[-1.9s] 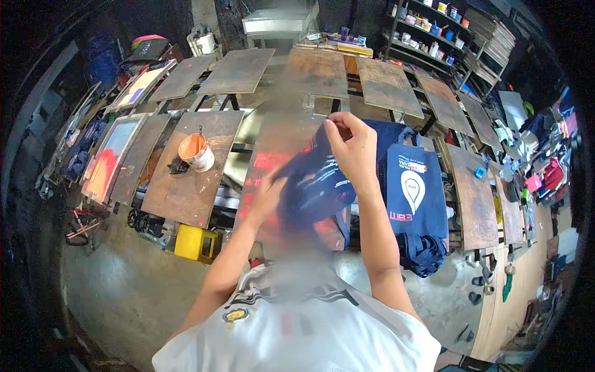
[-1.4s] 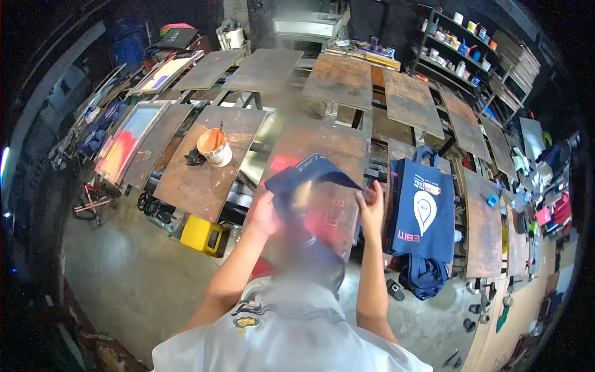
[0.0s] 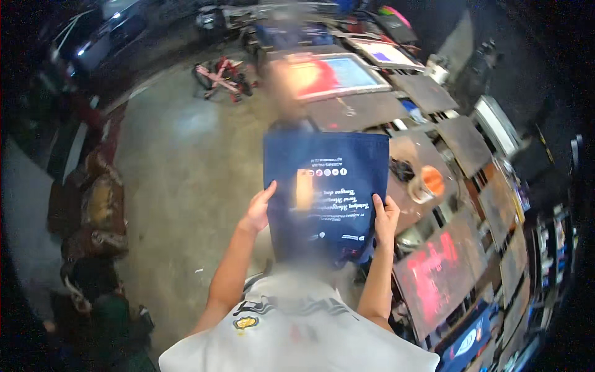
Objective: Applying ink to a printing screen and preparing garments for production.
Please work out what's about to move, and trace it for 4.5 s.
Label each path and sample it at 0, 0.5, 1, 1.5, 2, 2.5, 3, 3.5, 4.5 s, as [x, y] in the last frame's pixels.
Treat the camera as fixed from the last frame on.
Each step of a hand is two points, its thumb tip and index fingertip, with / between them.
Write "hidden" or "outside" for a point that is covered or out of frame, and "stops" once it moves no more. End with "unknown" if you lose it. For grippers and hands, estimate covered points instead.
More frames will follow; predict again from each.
navy printed tote bag: [324, 195] [247, 160] [232, 113] [230, 90] [224, 71] [228, 57] [243, 38] [262, 35] [279, 15]
left hand: [273, 183]/[288, 187] [208, 167]/[215, 167] [202, 115]/[203, 117] [208, 93]/[206, 95] [201, 71]/[203, 73] [207, 57]/[209, 58] [224, 43]/[225, 44] [248, 34]/[251, 36] [263, 18]/[268, 23]
right hand: [376, 199]/[371, 200] [290, 151]/[287, 151] [265, 104]/[263, 105] [258, 86]/[259, 86] [247, 68]/[247, 70] [250, 54]/[252, 55] [261, 33]/[262, 35] [279, 36]/[282, 38] [270, 13]/[271, 12]

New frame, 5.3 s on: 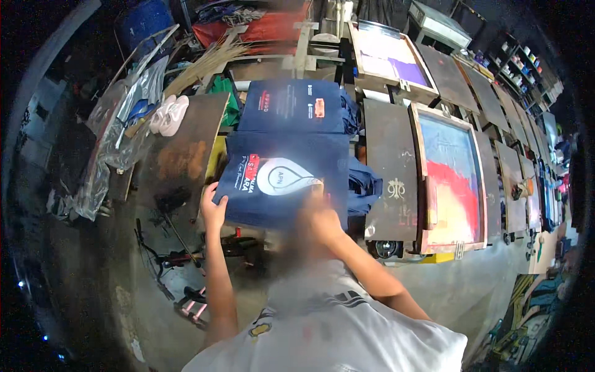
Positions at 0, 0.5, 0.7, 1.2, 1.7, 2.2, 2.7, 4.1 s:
left hand: [227, 196]/[219, 181] [300, 198]/[286, 177] unknown
right hand: [308, 217]/[307, 213] [310, 216]/[313, 210] [327, 184]/[329, 175] [320, 185]/[325, 163] [319, 173]/[322, 157] [323, 175]/[326, 155] [336, 184]/[339, 185] [366, 230]/[371, 220]

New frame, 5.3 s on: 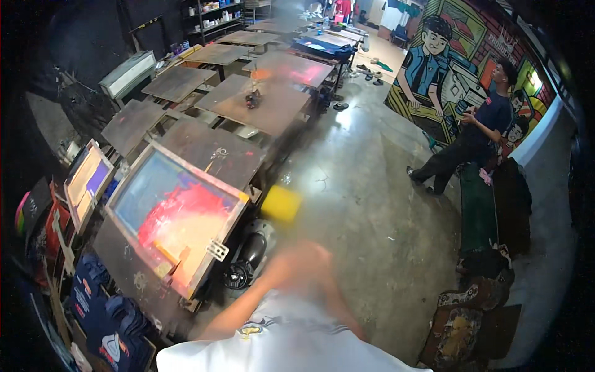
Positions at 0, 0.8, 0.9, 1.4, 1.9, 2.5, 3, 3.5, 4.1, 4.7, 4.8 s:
navy printed tote bag: [323, 44] [323, 44] [323, 44] [323, 44] [323, 44] [323, 44] [323, 44] [322, 43] [325, 40] [332, 37] [332, 37]
left hand: [304, 261]/[301, 260] [325, 157]/[319, 160] [335, 146]/[328, 148] [361, 110]/[357, 110] [347, 82]/[344, 82] [336, 66]/[336, 66] [335, 56]/[334, 57] [328, 60]/[326, 61] [332, 51]/[328, 52] [335, 46]/[333, 47] [336, 47]/[334, 49]
right hand: [307, 248]/[306, 245] [328, 155]/[330, 154] [339, 142]/[340, 141] [366, 106]/[368, 108] [359, 77]/[360, 80] [343, 57]/[343, 58] [332, 54]/[330, 53] [329, 61]/[329, 60] [332, 57]/[330, 58] [335, 45]/[337, 46] [337, 45]/[338, 46]

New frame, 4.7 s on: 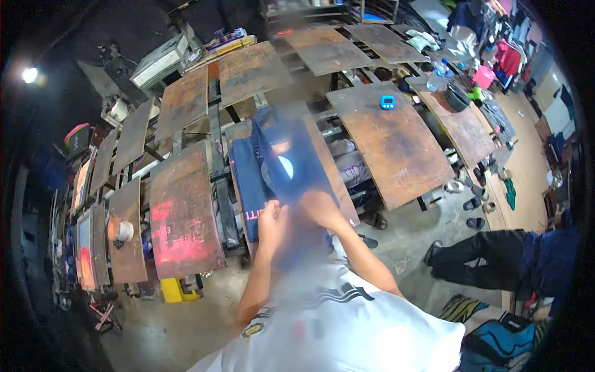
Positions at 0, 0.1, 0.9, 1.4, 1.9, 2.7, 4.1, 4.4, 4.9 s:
navy printed tote bag: [296, 177] [297, 177] [289, 179] [279, 181] [272, 177] [271, 183] [269, 195] [252, 204] [274, 193]
left hand: [286, 207]/[283, 207] [290, 211]/[286, 210] [285, 203]/[273, 194] [265, 209]/[262, 208] [282, 225]/[274, 226] [269, 188]/[266, 168] [269, 196]/[266, 192] [241, 206]/[241, 199] [216, 219]/[226, 213]
right hand: [299, 200]/[306, 205] [304, 203]/[311, 205] [284, 224]/[284, 220] [274, 201]/[278, 192] [284, 151]/[290, 157] [278, 178]/[278, 168] [281, 198]/[281, 195] [258, 203]/[255, 196] [285, 154]/[281, 143]

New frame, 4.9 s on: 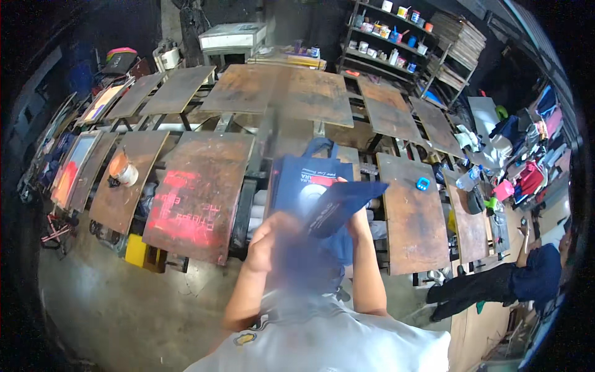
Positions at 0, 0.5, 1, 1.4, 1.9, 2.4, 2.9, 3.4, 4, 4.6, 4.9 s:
navy printed tote bag: [321, 223] [322, 196] [309, 212] [310, 225] [316, 231] [314, 229] [311, 223] [308, 210] [311, 220] [331, 205] [332, 232]
left hand: [279, 228]/[287, 225] [293, 168]/[281, 151] [311, 195]/[304, 187] [320, 219]/[312, 212] [313, 209]/[308, 217] [309, 202]/[315, 195] [313, 210]/[314, 216] [301, 207]/[309, 206] [320, 226]/[311, 230] [247, 203]/[264, 225] [269, 205]/[287, 231]
right hand: [343, 193]/[339, 182] [358, 200]/[361, 204] [314, 240]/[321, 240] [314, 217]/[323, 207] [325, 214]/[321, 212] [323, 210]/[321, 205] [326, 209]/[325, 214] [323, 209]/[320, 210] [328, 211]/[327, 216] [374, 199]/[364, 192] [350, 222]/[334, 209]

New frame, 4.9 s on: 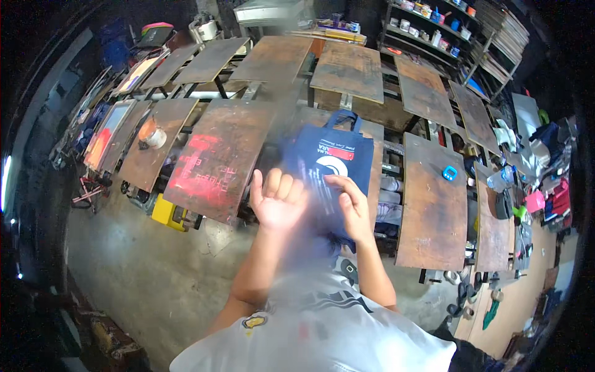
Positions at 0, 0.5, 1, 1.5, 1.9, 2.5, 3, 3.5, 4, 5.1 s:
navy printed tote bag: [321, 205] [304, 211] [306, 209] [311, 207] [334, 183] [376, 174] [380, 190] [376, 183] [392, 194] [346, 185]
left hand: [253, 169]/[270, 196] [301, 176]/[312, 206] [315, 187]/[319, 216] [264, 189]/[265, 205] [329, 197]/[323, 189] [380, 192]/[378, 185] [373, 190]/[369, 191] [370, 190]/[367, 197] [381, 202]/[380, 202] [332, 195]/[319, 214]
right hand: [338, 196]/[329, 181] [350, 195]/[342, 203] [348, 194]/[343, 211] [313, 242]/[315, 234] [355, 189]/[345, 192] [379, 205]/[377, 203] [393, 197]/[394, 195] [391, 193]/[381, 205] [391, 215]/[388, 214] [350, 208]/[346, 219]

